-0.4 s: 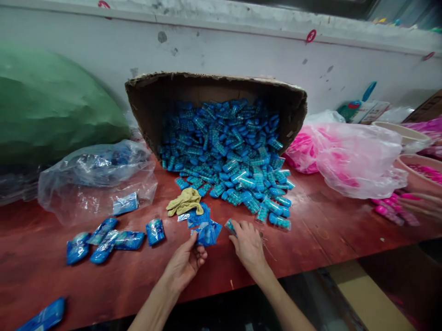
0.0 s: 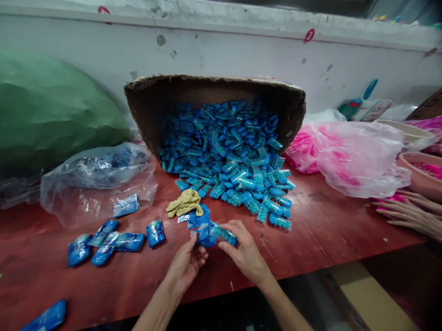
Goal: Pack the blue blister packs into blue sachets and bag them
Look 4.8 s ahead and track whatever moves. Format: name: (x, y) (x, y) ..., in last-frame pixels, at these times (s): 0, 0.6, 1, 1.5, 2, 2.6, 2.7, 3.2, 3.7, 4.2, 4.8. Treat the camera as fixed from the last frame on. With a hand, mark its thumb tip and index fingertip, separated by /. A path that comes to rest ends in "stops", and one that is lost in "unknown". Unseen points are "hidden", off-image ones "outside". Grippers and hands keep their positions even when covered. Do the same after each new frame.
blue blister pack: (224, 234) (221, 240) (219, 241) (218, 239) (218, 240) (217, 240) (218, 241) (223, 238) (216, 249) (210, 245) (217, 241)
left hand: (199, 235)/(201, 243) (199, 231)/(200, 238) (197, 231)/(198, 238) (195, 230)/(197, 238) (194, 229)/(197, 238) (196, 230)/(198, 238) (196, 232)/(197, 238) (195, 232)/(197, 240) (198, 235)/(201, 238) (202, 234)/(205, 232) (212, 236)/(214, 232)
right hand: (224, 242)/(219, 227) (220, 249)/(214, 235) (219, 249)/(214, 237) (220, 247)/(214, 234) (219, 247)/(214, 235) (221, 248)/(213, 236) (220, 249)/(214, 237) (223, 245)/(220, 233) (216, 254)/(213, 244) (216, 247)/(209, 235) (221, 242)/(221, 221)

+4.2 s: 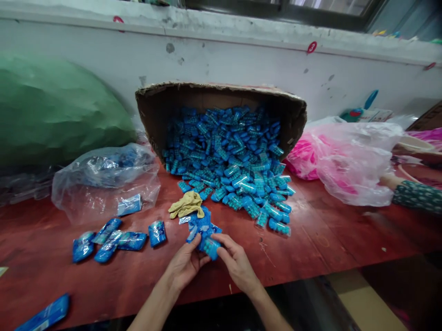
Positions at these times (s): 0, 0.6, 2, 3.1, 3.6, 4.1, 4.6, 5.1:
blue sachet: (203, 239) (211, 237) (211, 241) (208, 248) (206, 248) (207, 247) (209, 248) (209, 253)
left hand: (204, 235)/(206, 234) (213, 238)/(215, 234) (204, 233)/(204, 233) (209, 243)/(214, 244) (204, 243)/(209, 244) (213, 245)/(217, 244) (203, 241)/(208, 244) (210, 250)/(212, 249)
right hand: (217, 249)/(211, 236) (222, 244)/(223, 224) (217, 249)/(217, 237) (213, 254)/(211, 238) (215, 249)/(210, 243) (217, 251)/(213, 240) (219, 246)/(218, 242) (218, 259)/(218, 246)

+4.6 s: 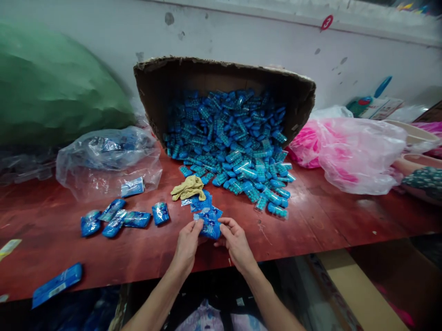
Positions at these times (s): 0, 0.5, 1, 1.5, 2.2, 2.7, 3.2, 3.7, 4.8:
blue sachet: (210, 227) (210, 231) (212, 236) (163, 215) (151, 227) stops
blue sachet: hidden hidden hidden (209, 221) (209, 221) (209, 221) (209, 221) (206, 226) (195, 238)
left hand: (205, 220)/(209, 223) (211, 228)/(213, 227) (214, 231)/(215, 229) (167, 212)/(158, 208) (191, 188)/(187, 178) (212, 221)/(211, 207) (206, 224)/(208, 211) (201, 228)/(202, 215) (205, 230)/(204, 234)
right hand: (220, 224)/(219, 221) (219, 235)/(219, 225) (223, 234)/(218, 222) (205, 217)/(204, 207) (204, 208)/(201, 196) (242, 203)/(245, 190) (245, 224)/(237, 212) (209, 229)/(206, 217) (204, 228)/(204, 234)

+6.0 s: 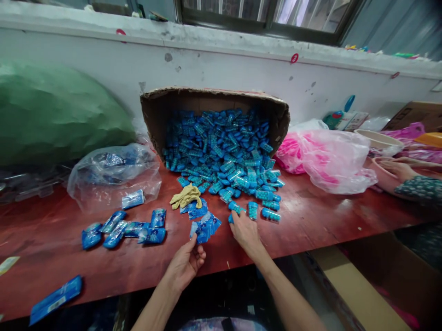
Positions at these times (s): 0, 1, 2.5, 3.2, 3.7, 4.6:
blue blister pack: (233, 219) (231, 220) (221, 232) (220, 234) (219, 236) hidden
left hand: (198, 236)/(199, 242) (204, 237)/(203, 240) (195, 235)/(198, 240) (196, 233)/(198, 238) (196, 234)/(198, 237) (203, 229)/(201, 230)
right hand: (234, 221)/(233, 215) (207, 232)/(208, 222) (223, 232)/(225, 226) (222, 229)/(222, 230) (222, 238)/(222, 234) unknown

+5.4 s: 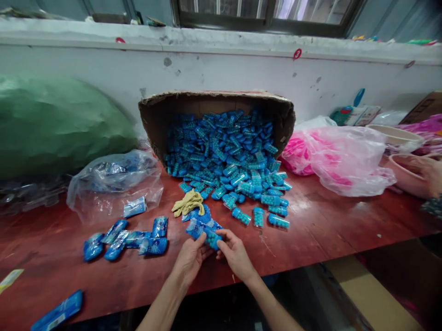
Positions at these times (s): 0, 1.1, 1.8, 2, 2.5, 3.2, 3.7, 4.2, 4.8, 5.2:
blue sachet: (200, 233) (208, 239) (139, 219) stops
blue sachet: (202, 239) (202, 239) (202, 239) (202, 239) (202, 239) (202, 239) (202, 239) (202, 239) (203, 235) (205, 230)
yellow glove: (189, 204) (189, 204) (189, 204) (188, 197) (195, 201) (206, 209) (199, 207) stops
left hand: (208, 232)/(209, 232) (215, 241)/(218, 237) (172, 220)/(176, 215) (187, 207)/(182, 196) (186, 208)/(189, 199) (202, 219)/(202, 215) (195, 211)/(193, 201) (192, 212)/(194, 205) (195, 232)/(188, 225) (207, 228)/(207, 228)
right hand: (216, 240)/(214, 233) (218, 247)/(213, 230) (195, 218)/(195, 202) (191, 205)/(188, 196) (202, 224)/(197, 214) (206, 254)/(203, 235) (199, 219)/(197, 204) (197, 202)/(197, 203) (211, 235)/(205, 233) (210, 226)/(208, 227)

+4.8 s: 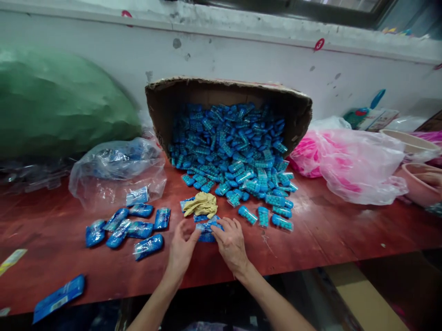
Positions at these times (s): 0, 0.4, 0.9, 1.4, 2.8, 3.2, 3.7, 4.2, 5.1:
blue sachet: (206, 232) (208, 227) (211, 226) (211, 226) (215, 230) (213, 228) (214, 228) (211, 228) (205, 224)
blue blister pack: (247, 215) (247, 215) (247, 215) (247, 215) (241, 219) (244, 219) (239, 218) (227, 230) (222, 230)
left hand: (197, 228)/(190, 219) (209, 225)/(209, 224) (214, 222)/(213, 223) (213, 222)/(211, 225) (212, 231)/(210, 233) (215, 230)/(210, 225) (206, 227)/(206, 233) (201, 226)/(203, 230) (201, 221)/(200, 219)
right hand: (213, 232)/(207, 229) (213, 223)/(210, 224) (217, 220)/(220, 230) (215, 222)/(214, 229) (236, 225)/(239, 211) (215, 227)/(219, 213) (241, 225)/(238, 216) (227, 239)/(225, 220) (224, 240)/(219, 220)

